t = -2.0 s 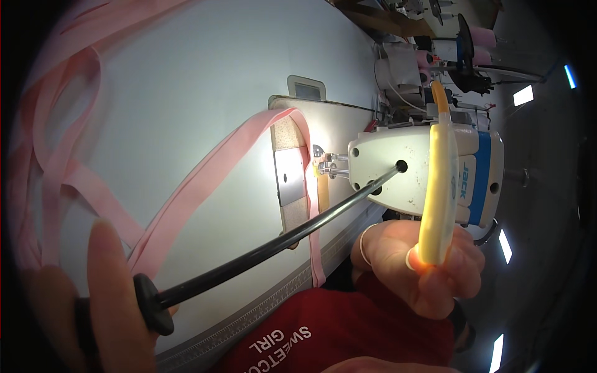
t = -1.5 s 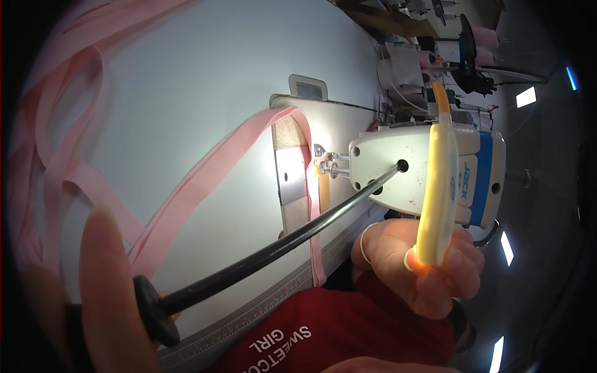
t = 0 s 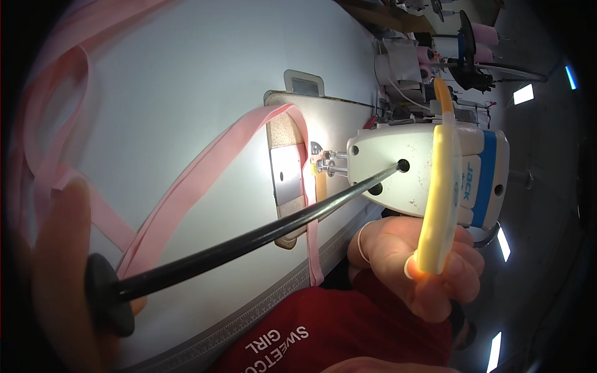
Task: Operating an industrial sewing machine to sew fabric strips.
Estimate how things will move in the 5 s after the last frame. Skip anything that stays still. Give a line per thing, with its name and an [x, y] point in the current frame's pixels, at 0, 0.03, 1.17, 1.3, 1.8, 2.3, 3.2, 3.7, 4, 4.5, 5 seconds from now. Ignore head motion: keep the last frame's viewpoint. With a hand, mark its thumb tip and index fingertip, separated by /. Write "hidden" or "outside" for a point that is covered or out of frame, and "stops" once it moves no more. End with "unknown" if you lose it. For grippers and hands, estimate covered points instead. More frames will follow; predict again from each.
long black screwdriver: [229, 250] [228, 249] [231, 245] [231, 244] hidden hidden [68, 249] [176, 176] [168, 164] [189, 143] [88, 147]
yellow gooseneck LED lamp: [441, 198] [442, 197] [441, 193] [440, 194] [439, 195] [429, 200] [185, 28] stops
left hand: [112, 218]/[111, 162] [113, 218]/[111, 160] [117, 206]/[116, 140] [118, 207]/[115, 143] unknown
right hand: [420, 277]/[429, 285] [421, 278]/[429, 285] [426, 277]/[426, 283] [424, 277]/[423, 284] [427, 274]/[425, 286] [337, 332]/[344, 326] [170, 226]/[177, 224] unknown

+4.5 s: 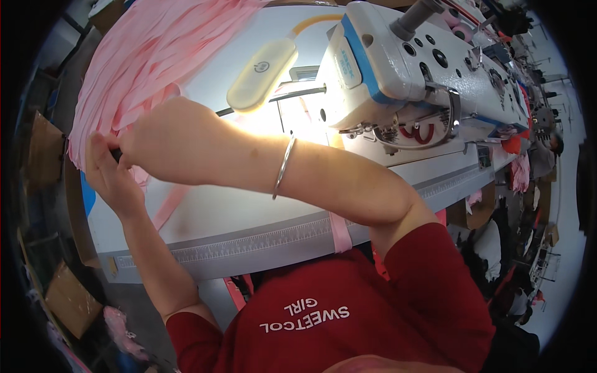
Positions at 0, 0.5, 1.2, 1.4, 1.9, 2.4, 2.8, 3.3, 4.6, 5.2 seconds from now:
long black screwdriver: [222, 113] [184, 119] [181, 112] [181, 114] [179, 113] [181, 113] [183, 112] hidden [181, 114] [183, 113]
left hand: [94, 135]/[118, 149] [96, 127]/[117, 143] [85, 133]/[104, 146] stops
right hand: [150, 154]/[139, 152] [181, 194]/[175, 184] [340, 131]/[339, 120] [328, 122]/[329, 103] [328, 125]/[329, 105] [327, 124]/[327, 103] [326, 123]/[325, 101] [323, 121]/[321, 100] stops

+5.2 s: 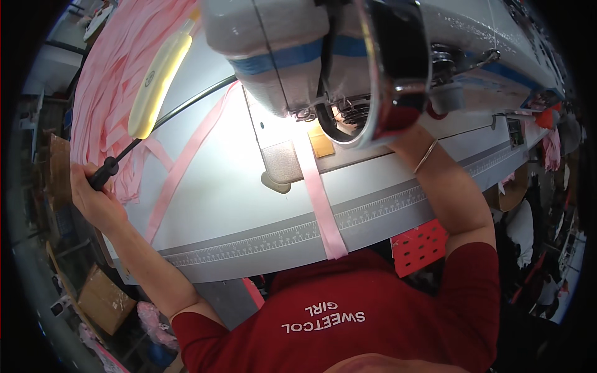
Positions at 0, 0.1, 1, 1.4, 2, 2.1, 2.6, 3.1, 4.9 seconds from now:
left hand: [74, 164]/[93, 174] [73, 164]/[92, 173] [66, 185]/[86, 181] [64, 183]/[85, 180] [64, 177]/[84, 178] [66, 174]/[85, 176] [71, 167]/[89, 178] [74, 164]/[91, 176] [70, 189]/[92, 181]
right hand: [309, 108]/[299, 80] [309, 109]/[297, 80] [309, 104]/[296, 84] [312, 104]/[298, 87] [312, 101]/[300, 83] [313, 100]/[301, 82] [314, 101]/[301, 85] [311, 102]/[298, 85] [124, 187]/[115, 182]

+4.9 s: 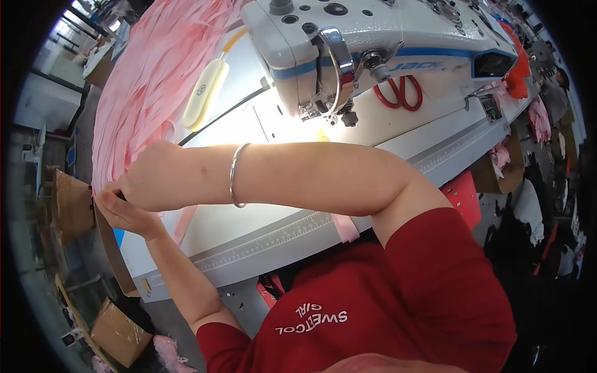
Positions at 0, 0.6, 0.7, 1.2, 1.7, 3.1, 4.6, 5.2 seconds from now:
long black screwdriver: [187, 140] [179, 148] [193, 183] [544, 141] [491, 104] [481, 98] stops
yellow gooseneck LED lamp: [205, 93] [205, 93] [205, 93] [205, 93] [205, 93] [225, 82] [198, 83] [198, 83]
pink fabric strip: [343, 226] [343, 226] [343, 226] [343, 226] [343, 226] [343, 226] [343, 226] [327, 198]
left hand: [100, 193]/[121, 191] [92, 218]/[100, 197] [79, 232]/[91, 202] [146, 137]/[152, 145] [173, 116]/[170, 91] [252, 115]/[221, 74] [303, 249]/[313, 247] [342, 250]/[340, 246]
right hand: [153, 195]/[144, 191] [133, 212]/[134, 203] [136, 255]/[137, 245] [555, 150]/[554, 150] [505, 106]/[501, 104] [478, 95]/[483, 92] [360, 240]/[363, 226] [354, 254]/[352, 251]

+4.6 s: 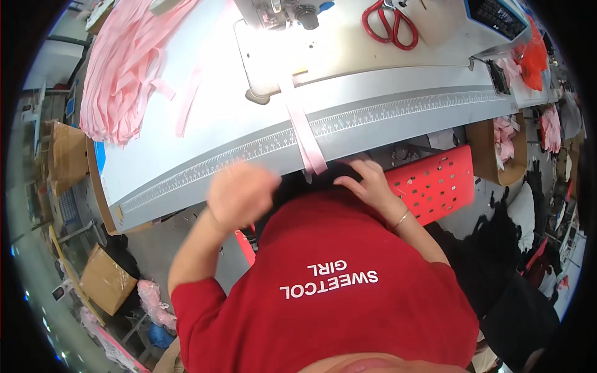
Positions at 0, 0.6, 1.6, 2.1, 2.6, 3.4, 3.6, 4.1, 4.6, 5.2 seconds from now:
pink fabric strip: [297, 114] [307, 141] [313, 164] [317, 167] [313, 166] [300, 130] [300, 125] [299, 119] [296, 121] [292, 118]
left hand: [264, 172]/[271, 167] [314, 188]/[313, 182] [318, 204]/[316, 201] [317, 204]/[312, 204] [298, 173]/[327, 173] [265, 89]/[274, 81] [267, 89]/[274, 77] [270, 89]/[282, 75] stops
right hand: [336, 180]/[340, 165] [325, 192]/[325, 190] [333, 209]/[332, 211] [344, 211]/[343, 207] [340, 230]/[338, 229] [331, 236]/[335, 230] [333, 233]/[336, 229] [336, 230]/[338, 226] [336, 229]/[338, 225] [336, 222]/[336, 218]

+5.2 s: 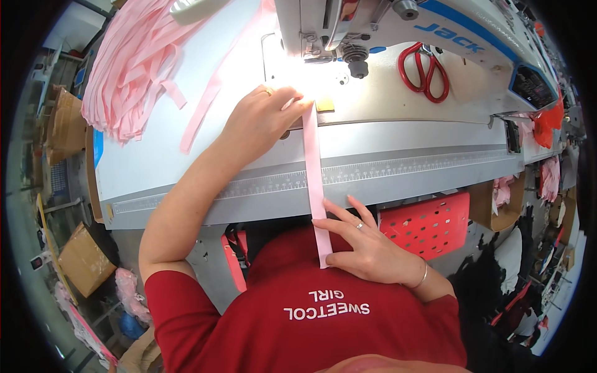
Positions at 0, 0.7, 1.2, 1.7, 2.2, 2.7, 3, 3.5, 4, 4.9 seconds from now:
pink fabric strip: [312, 163] [313, 165] [316, 165] [314, 149] [311, 135] [310, 121] [308, 107] [310, 78] [280, 21] [283, 138]
left hand: [289, 117]/[307, 104] [288, 121]/[298, 109] [291, 130]/[311, 110] [293, 122]/[309, 102] [293, 124]/[311, 99] [291, 124]/[305, 99] [286, 120]/[298, 106] [287, 92]/[289, 91] [279, 91]/[275, 92] [288, 148]/[297, 161]
right hand: [333, 265]/[334, 262] [330, 267]/[332, 262] [335, 266]/[339, 261] [331, 232]/[332, 230] [319, 194]/[319, 190] [315, 145]/[320, 143] [313, 121]/[317, 119] [326, 104]/[320, 95] [328, 148]/[323, 141] [310, 202]/[297, 189]

